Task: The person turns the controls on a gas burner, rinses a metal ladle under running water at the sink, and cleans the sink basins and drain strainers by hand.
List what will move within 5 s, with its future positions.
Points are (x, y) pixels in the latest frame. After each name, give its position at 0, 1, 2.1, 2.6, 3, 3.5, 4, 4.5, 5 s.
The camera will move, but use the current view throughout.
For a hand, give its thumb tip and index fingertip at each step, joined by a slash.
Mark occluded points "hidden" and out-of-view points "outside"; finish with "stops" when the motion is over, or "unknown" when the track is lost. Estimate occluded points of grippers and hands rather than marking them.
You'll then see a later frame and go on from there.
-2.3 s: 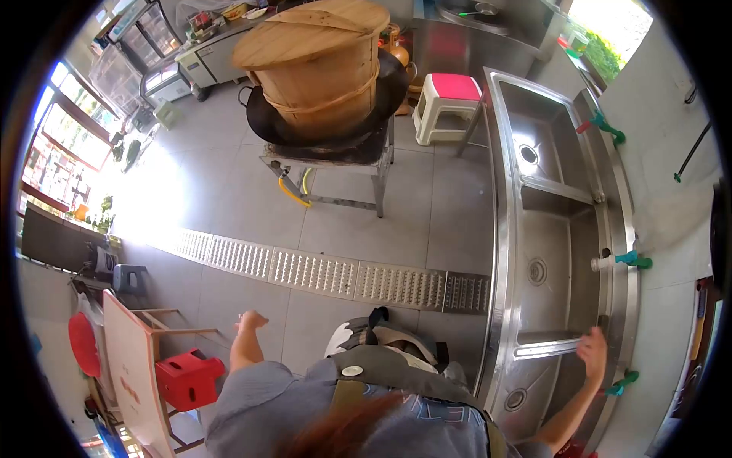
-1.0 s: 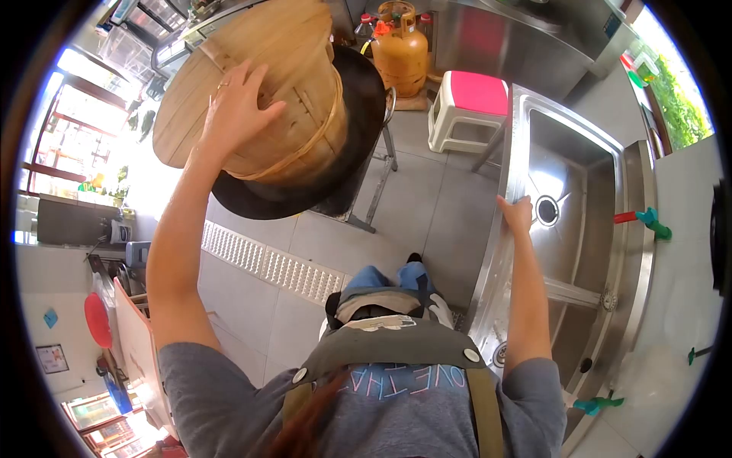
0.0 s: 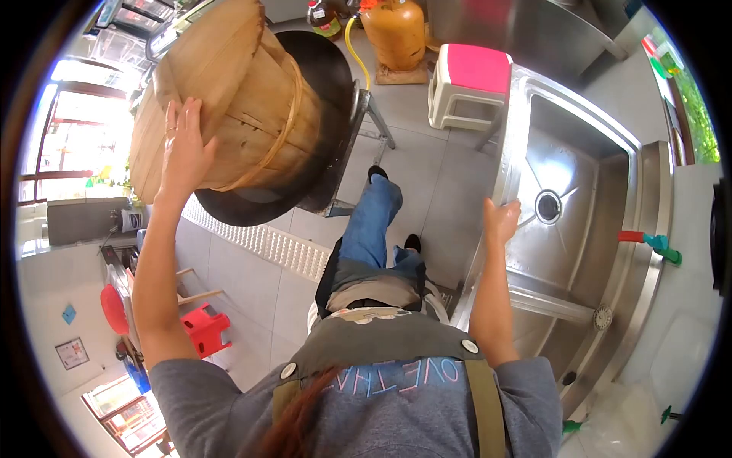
right hand: (488, 201)/(517, 202) (490, 198)/(521, 200) (491, 167)/(518, 185) (489, 161)/(518, 181) (487, 160)/(518, 180) (478, 166)/(508, 179) (299, 278)/(309, 278) (230, 228)/(237, 228) (173, 166)/(172, 168)

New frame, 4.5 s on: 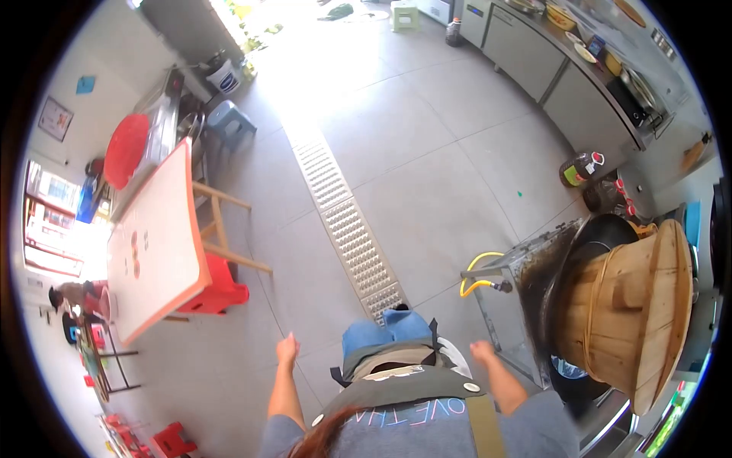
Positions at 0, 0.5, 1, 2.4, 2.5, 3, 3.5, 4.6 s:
left hand: (290, 333)/(298, 346) (276, 194)/(277, 198) (369, 93)/(368, 94) (544, 214)/(541, 215) (547, 221)/(544, 223) (555, 232)/(552, 236) (556, 236)/(552, 241) (556, 237)/(553, 244)
right hand: (470, 339)/(474, 344) (478, 195)/(473, 194) (512, 226)/(513, 220) (507, 262)/(514, 264) stops

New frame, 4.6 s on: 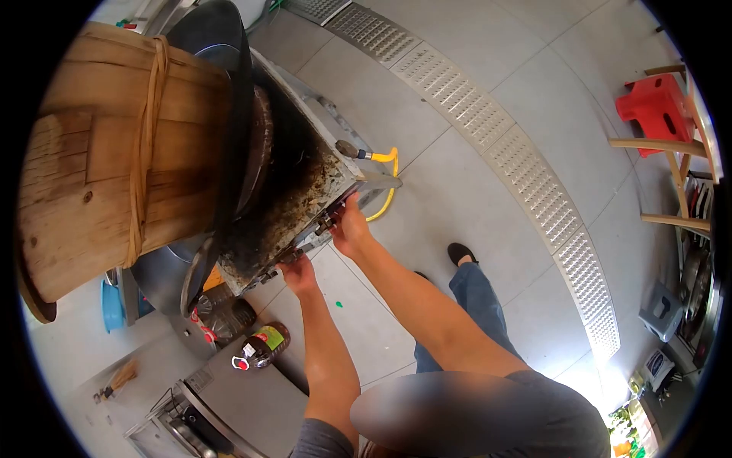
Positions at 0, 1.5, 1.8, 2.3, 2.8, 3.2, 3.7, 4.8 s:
metal gas burner stand: (295, 183) (306, 181) (307, 174) (313, 187) (324, 189) (327, 201) (325, 206) (307, 193)
left hand: (275, 262)/(278, 251) (267, 252)/(272, 244) (262, 247)/(270, 241) (266, 255)/(273, 242) (274, 267)/(279, 253) (278, 274)/(286, 268) (293, 280)/(297, 276) (408, 284)/(424, 298)
right hand: (354, 193)/(331, 193) (351, 198)/(330, 194) (349, 201)/(332, 195) (359, 194)/(337, 188) (361, 187)/(335, 187) (360, 187)/(335, 190) (361, 188)/(335, 193) (557, 114)/(512, 118)

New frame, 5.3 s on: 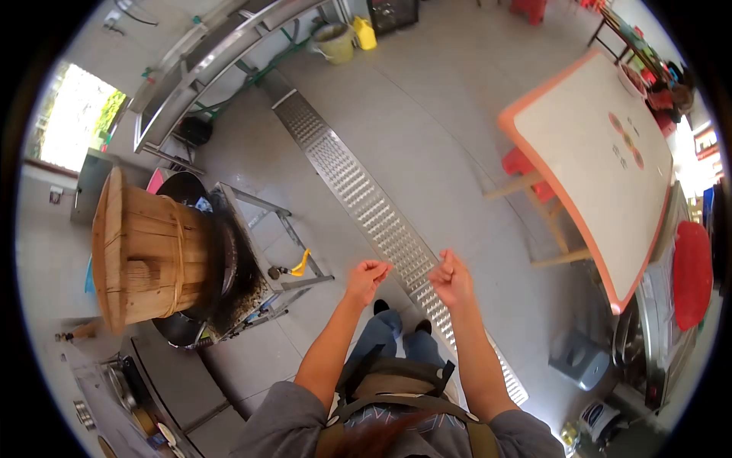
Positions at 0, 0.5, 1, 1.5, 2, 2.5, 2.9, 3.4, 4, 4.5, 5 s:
left hand: (379, 264)/(383, 265) (334, 174)/(341, 190) (298, 151)/(301, 157) (267, 97)/(271, 103) (263, 103)/(267, 107) (259, 152)/(263, 153) (199, 166)/(209, 163) (201, 185)/(205, 182) (109, 234)/(110, 237) (116, 243)/(118, 246) (116, 243)/(118, 246)
right hand: (453, 251)/(443, 255) (455, 229)/(458, 255) (388, 48)/(394, 50) (385, 77)/(388, 78) (342, 13)/(347, 14) (207, 68)/(210, 69) (187, 82)/(194, 82) (135, 150)/(138, 153) (105, 194)/(107, 197) (104, 238)/(107, 235) (99, 233)/(99, 231)

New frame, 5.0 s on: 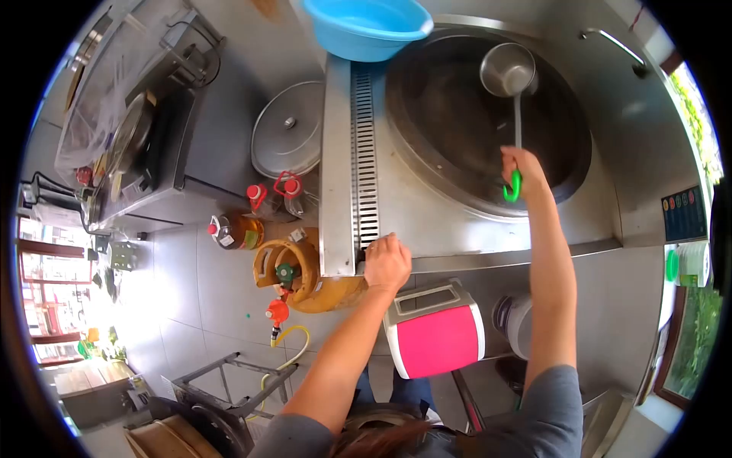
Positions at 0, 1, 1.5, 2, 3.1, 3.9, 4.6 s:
metal ladle with green handle: (516, 112) hidden outside hidden outside stops
left hand: (401, 245)/(394, 238) outside outside unknown
right hand: (506, 148)/(513, 156) outside outside outside outside stops

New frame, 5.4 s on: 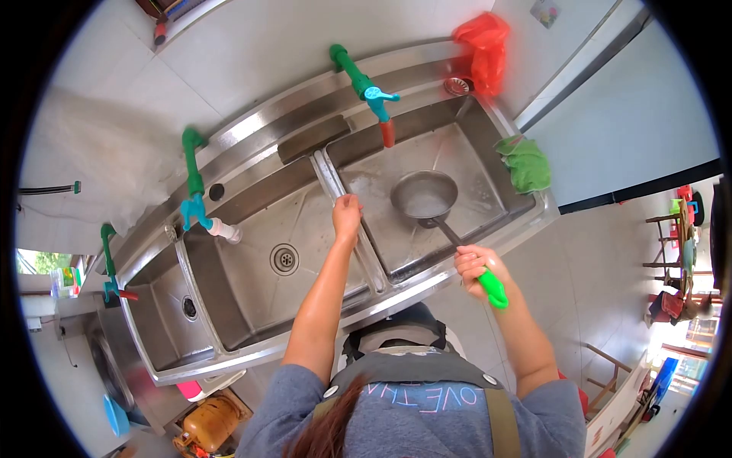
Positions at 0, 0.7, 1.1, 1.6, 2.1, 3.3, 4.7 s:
metal ladle with green handle: (444, 229) (467, 138) (433, 207) (412, 212) (473, 228) (427, 213) (451, 232)
left hand: (354, 196)/(355, 196) (387, 148)/(389, 144) (384, 160)/(387, 156) (317, 191)/(323, 185) (379, 208)/(388, 204) (336, 313)/(339, 306) (325, 326)/(326, 320)
right hand: (463, 245)/(470, 252) (471, 197)/(480, 201) (448, 248)/(455, 254) (426, 251)/(431, 260) (497, 280)/(504, 283) (444, 205)/(458, 206) (475, 219)/(464, 237)

